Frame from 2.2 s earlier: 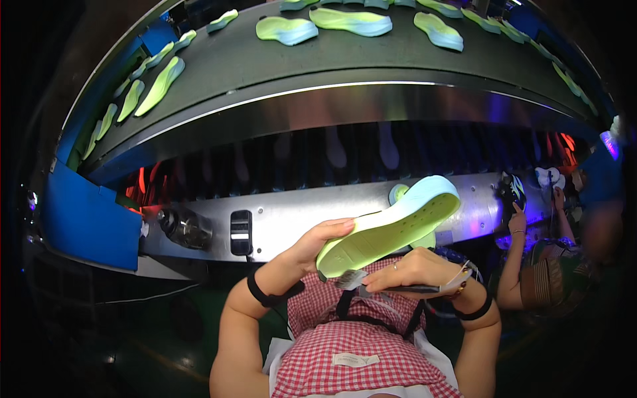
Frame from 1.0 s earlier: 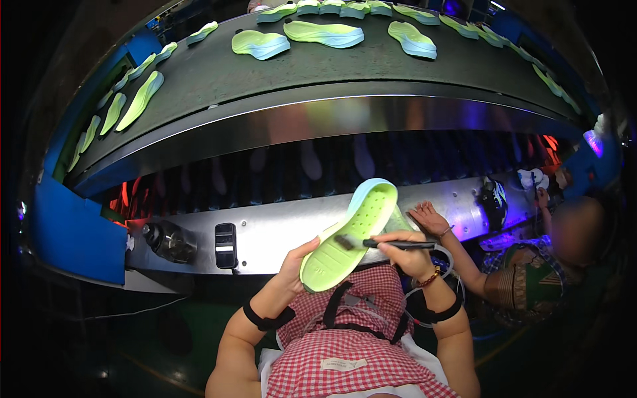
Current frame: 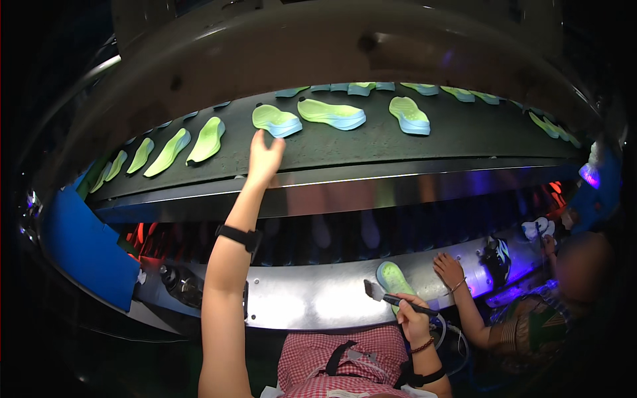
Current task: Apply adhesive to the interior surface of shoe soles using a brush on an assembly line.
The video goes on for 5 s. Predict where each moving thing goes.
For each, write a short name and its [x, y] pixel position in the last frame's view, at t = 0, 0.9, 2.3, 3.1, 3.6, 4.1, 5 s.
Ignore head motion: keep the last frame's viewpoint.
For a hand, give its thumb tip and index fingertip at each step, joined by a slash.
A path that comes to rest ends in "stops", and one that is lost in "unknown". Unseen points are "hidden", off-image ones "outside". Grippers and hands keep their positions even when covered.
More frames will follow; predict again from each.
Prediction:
black-handled glue brush: [398, 301] [411, 301] [380, 298] [391, 317] [391, 320] [389, 329] [408, 323]
green and blue shoe sole: [277, 121] [279, 196] [361, 308] [318, 281] [318, 276] [385, 274] [374, 301]
left hand: [277, 140]/[262, 128] [249, 234]/[265, 218] [325, 287]/[362, 284] [271, 280]/[319, 257] [267, 276]/[320, 253] [338, 293]/[364, 284] [328, 294]/[350, 298]
right hand: [402, 303]/[399, 297] [409, 306]/[409, 296] [369, 308]/[367, 298] [380, 329]/[376, 318] [384, 330]/[379, 319] [382, 341]/[375, 331] [409, 333]/[401, 327]

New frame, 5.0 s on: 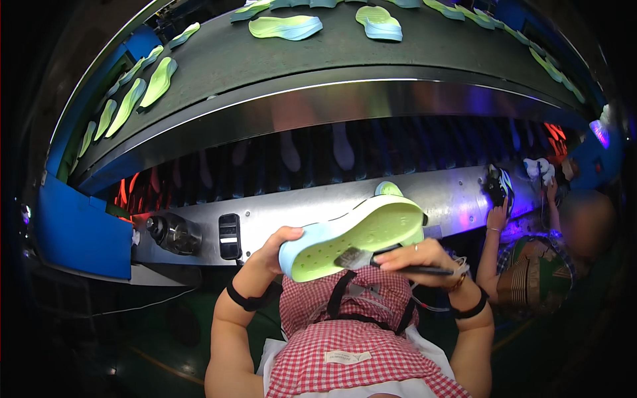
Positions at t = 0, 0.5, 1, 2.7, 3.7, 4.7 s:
black-handled glue brush: [393, 265] [400, 286] [357, 282] [365, 270] [384, 275] [374, 249]
green and blue shoe sole: [350, 239] [314, 227] [311, 226] [325, 174] [365, 240] [369, 212]
left hand: [299, 232]/[328, 233] [260, 211]/[298, 203] [272, 215]/[318, 199] [284, 210]/[328, 187] [341, 227]/[355, 232] [332, 216]/[351, 213]
right hand: [395, 277]/[385, 270] [390, 292]/[386, 281] [353, 278]/[350, 272] [359, 267]/[352, 253] [388, 278]/[373, 277] [373, 251]/[365, 243]

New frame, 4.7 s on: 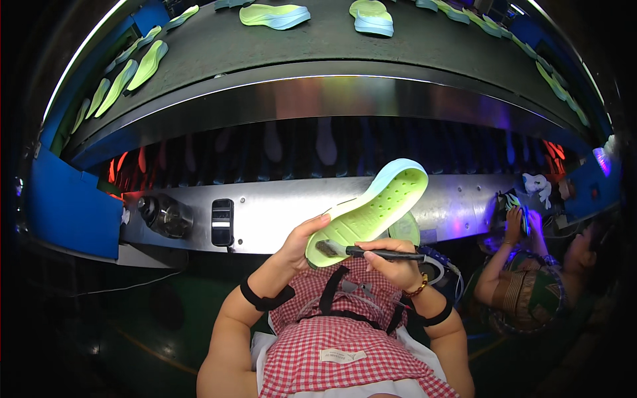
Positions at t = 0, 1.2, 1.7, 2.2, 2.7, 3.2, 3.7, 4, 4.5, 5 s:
black-handled glue brush: [370, 253] [396, 227] [393, 226] [404, 233] [412, 218] [382, 207] [368, 248] [390, 219] [381, 275] [386, 272]
green and blue shoe sole: [368, 214] [231, 53] [181, 43] stops
green and blue shoe sole: [275, 16] [275, 16] [275, 16] [264, 8] [266, 142] [359, 233] [338, 215] [359, 231] [333, 210] [314, 201]
left hand: [329, 215]/[350, 213] [188, 88]/[225, 63] [302, 44]/[294, 12] [292, 44]/[279, 34] [235, 174]/[267, 156] [316, 208]/[366, 211] [302, 199]/[338, 193] [314, 203]/[357, 201] [278, 201]/[338, 188] [247, 201]/[306, 169]
right hand: [369, 256]/[361, 246] [433, 227]/[408, 222] [410, 226]/[398, 220] [404, 241]/[406, 229] [414, 222]/[413, 211] [378, 208]/[376, 199] [361, 251]/[358, 243] [379, 233]/[378, 221] [373, 276]/[369, 267] [381, 275]/[379, 266]

